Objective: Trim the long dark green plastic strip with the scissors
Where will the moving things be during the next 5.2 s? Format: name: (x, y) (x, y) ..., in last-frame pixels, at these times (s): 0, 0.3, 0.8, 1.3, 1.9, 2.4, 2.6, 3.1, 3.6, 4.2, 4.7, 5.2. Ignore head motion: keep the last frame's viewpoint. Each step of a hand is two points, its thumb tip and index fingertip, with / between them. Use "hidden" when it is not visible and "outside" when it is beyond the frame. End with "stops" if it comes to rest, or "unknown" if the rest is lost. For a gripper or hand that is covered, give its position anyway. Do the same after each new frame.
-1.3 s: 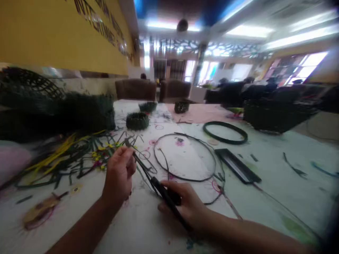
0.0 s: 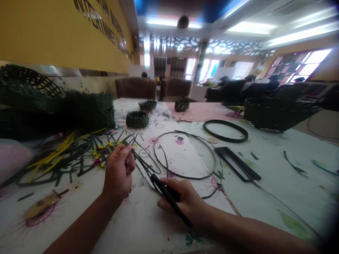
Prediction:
long dark green plastic strip: (167, 168) (167, 168) (165, 168) (166, 168) (168, 169) (169, 169) (167, 167) (163, 165) (160, 161) (166, 152) stops
left hand: (134, 146)/(127, 154) (134, 146)/(126, 153) (136, 147)/(128, 156) (133, 145)/(127, 153) (136, 148)/(130, 156) (131, 143)/(133, 145) (135, 145)/(137, 146) (134, 146)/(138, 147) (132, 143)/(133, 148) (128, 142)/(133, 144) (130, 144)/(135, 146) (132, 144)/(135, 144)
right hand: (157, 205)/(158, 197) (159, 206)/(166, 204) (158, 206)/(157, 195) (157, 205)/(156, 190) (158, 202)/(158, 191) (159, 202)/(157, 189) (159, 201)/(157, 187) (159, 201)/(160, 194) (159, 205)/(166, 201) (158, 202)/(164, 197) (160, 196)/(157, 181) (163, 193)/(161, 184)

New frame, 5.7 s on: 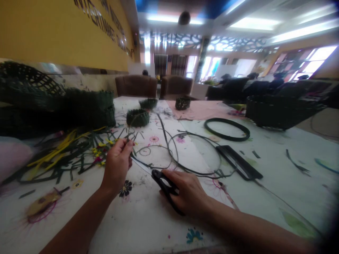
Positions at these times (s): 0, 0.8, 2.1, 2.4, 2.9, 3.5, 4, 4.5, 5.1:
black-handled scissors: (159, 177) (161, 178) (159, 180) (159, 182) (160, 183) stops
long dark green plastic strip: (168, 147) (171, 146) (172, 142) (171, 142) (170, 141) (169, 142) (170, 142) (173, 139) (174, 138)
left hand: (135, 141)/(133, 146) (135, 142)/(133, 145) (126, 137)/(126, 142) (125, 138)/(126, 143) (127, 138)/(127, 143) (129, 140)/(129, 146) (131, 141)/(131, 147) (130, 141)/(133, 146) (131, 142)/(133, 144)
right hand: (165, 190)/(160, 174) (165, 192)/(162, 185) (166, 194)/(164, 192) (163, 198)/(163, 194) (160, 201)/(159, 195) (158, 202)/(162, 197) (158, 201)/(160, 195) (158, 202)/(160, 195) (159, 202)/(171, 201)

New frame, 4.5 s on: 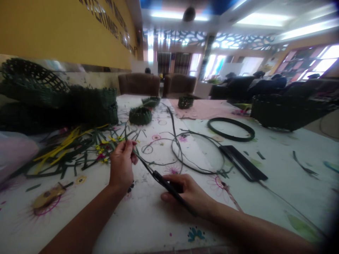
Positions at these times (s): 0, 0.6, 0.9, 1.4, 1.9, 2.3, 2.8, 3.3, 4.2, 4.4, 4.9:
long dark green plastic strip: (175, 138) (177, 136) (177, 136) (178, 135) (177, 135) (177, 134) (177, 133) (178, 134) (171, 137) (177, 133) (182, 132)
right hand: (160, 200)/(162, 193) (161, 200)/(173, 199) (158, 202)/(160, 194) (159, 200)/(160, 193) (159, 200)/(161, 195) (159, 199)/(160, 195) stops

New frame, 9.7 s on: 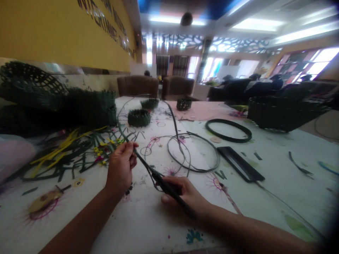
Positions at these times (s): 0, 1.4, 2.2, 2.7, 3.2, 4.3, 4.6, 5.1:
right hand: (159, 202)/(160, 194) (158, 202)/(163, 198) (157, 203)/(157, 188) (158, 201)/(162, 198) (159, 202)/(158, 191) (160, 199)/(163, 196) (159, 200)/(158, 191) (158, 200)/(160, 196)

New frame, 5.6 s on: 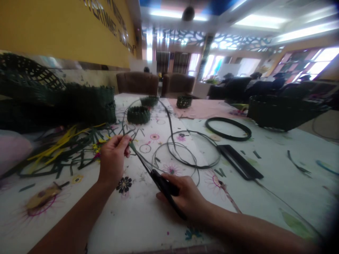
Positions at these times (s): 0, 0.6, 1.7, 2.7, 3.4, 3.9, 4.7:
long dark green plastic strip: (172, 135) (179, 132) (179, 133) (178, 133) stops
left hand: (131, 136)/(132, 140) (138, 140)/(137, 146) (134, 139)/(137, 145) (132, 136)/(132, 142) (134, 139)/(133, 144) (129, 134)/(129, 141) (133, 138)/(131, 144)
right hand: (159, 196)/(158, 189) (158, 198)/(160, 193) (157, 200)/(157, 187) (157, 201)/(157, 188) (157, 201)/(163, 197) (158, 202)/(159, 191) (158, 199)/(159, 191)

